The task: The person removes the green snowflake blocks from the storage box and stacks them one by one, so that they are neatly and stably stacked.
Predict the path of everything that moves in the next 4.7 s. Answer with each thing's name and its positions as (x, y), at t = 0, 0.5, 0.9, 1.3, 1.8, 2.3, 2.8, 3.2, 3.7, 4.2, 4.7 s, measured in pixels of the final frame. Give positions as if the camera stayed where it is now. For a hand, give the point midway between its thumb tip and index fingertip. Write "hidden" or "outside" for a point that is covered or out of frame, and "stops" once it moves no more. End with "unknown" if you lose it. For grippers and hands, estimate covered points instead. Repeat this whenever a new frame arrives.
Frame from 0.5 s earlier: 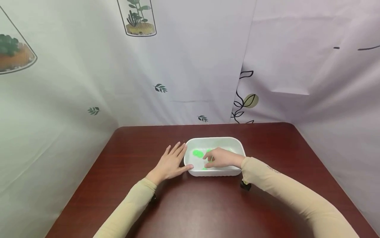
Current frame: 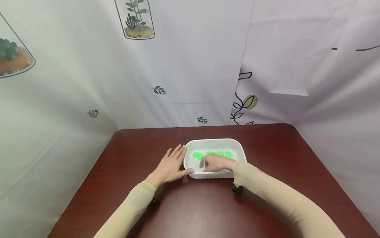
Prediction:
green snowflake block: hidden hidden hidden hidden (211, 164) (220, 142) (239, 132) (250, 134) (253, 145) stops
right hand: (200, 172) (201, 174) (201, 174) (202, 174) (206, 161) (217, 140) (238, 129) (251, 132) (254, 144) (255, 147) (255, 148)

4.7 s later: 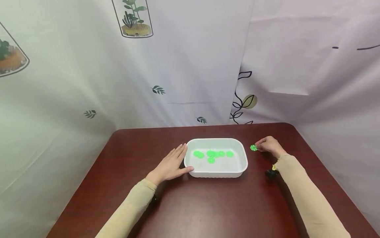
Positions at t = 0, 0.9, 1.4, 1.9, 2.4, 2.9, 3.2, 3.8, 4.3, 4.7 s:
green snowflake block: (210, 153) (210, 153) (210, 153) (210, 153) (210, 153) (210, 153) (211, 154) (212, 154) (213, 143) (215, 132)
right hand: (255, 148) (257, 146) (247, 130) (219, 129) (206, 150) (208, 157) (211, 158) (210, 158) (209, 145) (211, 136)

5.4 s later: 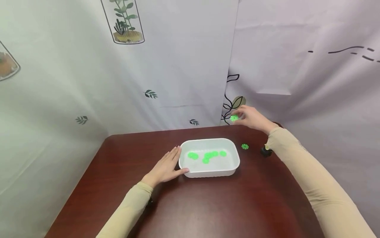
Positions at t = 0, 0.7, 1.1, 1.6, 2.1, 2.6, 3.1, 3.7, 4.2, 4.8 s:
green snowflake block: (234, 118) (247, 127) (247, 138) (246, 144) stops
right hand: (231, 119) (246, 127) (247, 138) (245, 144) (244, 145) (244, 146) (244, 146) (234, 135) (212, 147) (206, 158)

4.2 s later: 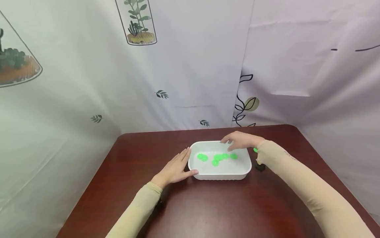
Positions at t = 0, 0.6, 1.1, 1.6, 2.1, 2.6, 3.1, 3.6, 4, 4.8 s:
green snowflake block: (218, 157) (218, 157) (218, 157) (218, 157) (217, 157) (216, 159) (217, 156) (228, 136) (243, 128) (258, 147)
right hand: (222, 149) (216, 160) (216, 159) (218, 160) (217, 160) (216, 161) (214, 159) (224, 139) (239, 129) (257, 146)

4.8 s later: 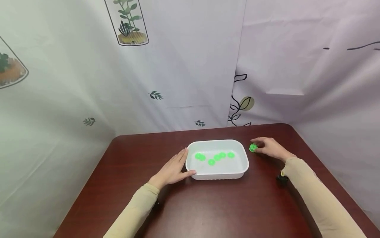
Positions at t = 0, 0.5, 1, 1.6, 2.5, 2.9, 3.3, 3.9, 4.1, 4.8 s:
green snowflake block: (231, 155) (231, 155) (231, 155) (231, 155) (231, 155) (230, 157) (228, 158) (229, 153) (234, 139) (257, 144)
right hand: (253, 146) (252, 148) (252, 149) (239, 132) (226, 153) (229, 158) (228, 160) (227, 152) (233, 138) (256, 143)

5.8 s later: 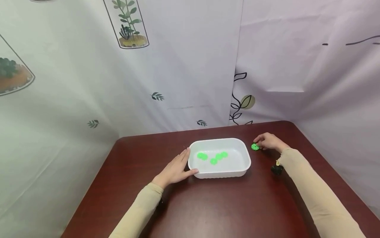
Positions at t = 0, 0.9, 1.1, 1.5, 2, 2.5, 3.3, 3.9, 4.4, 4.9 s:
right hand: (256, 145) (255, 135) (252, 131) (237, 125) (218, 134) (214, 146) (220, 158) (224, 158) stops

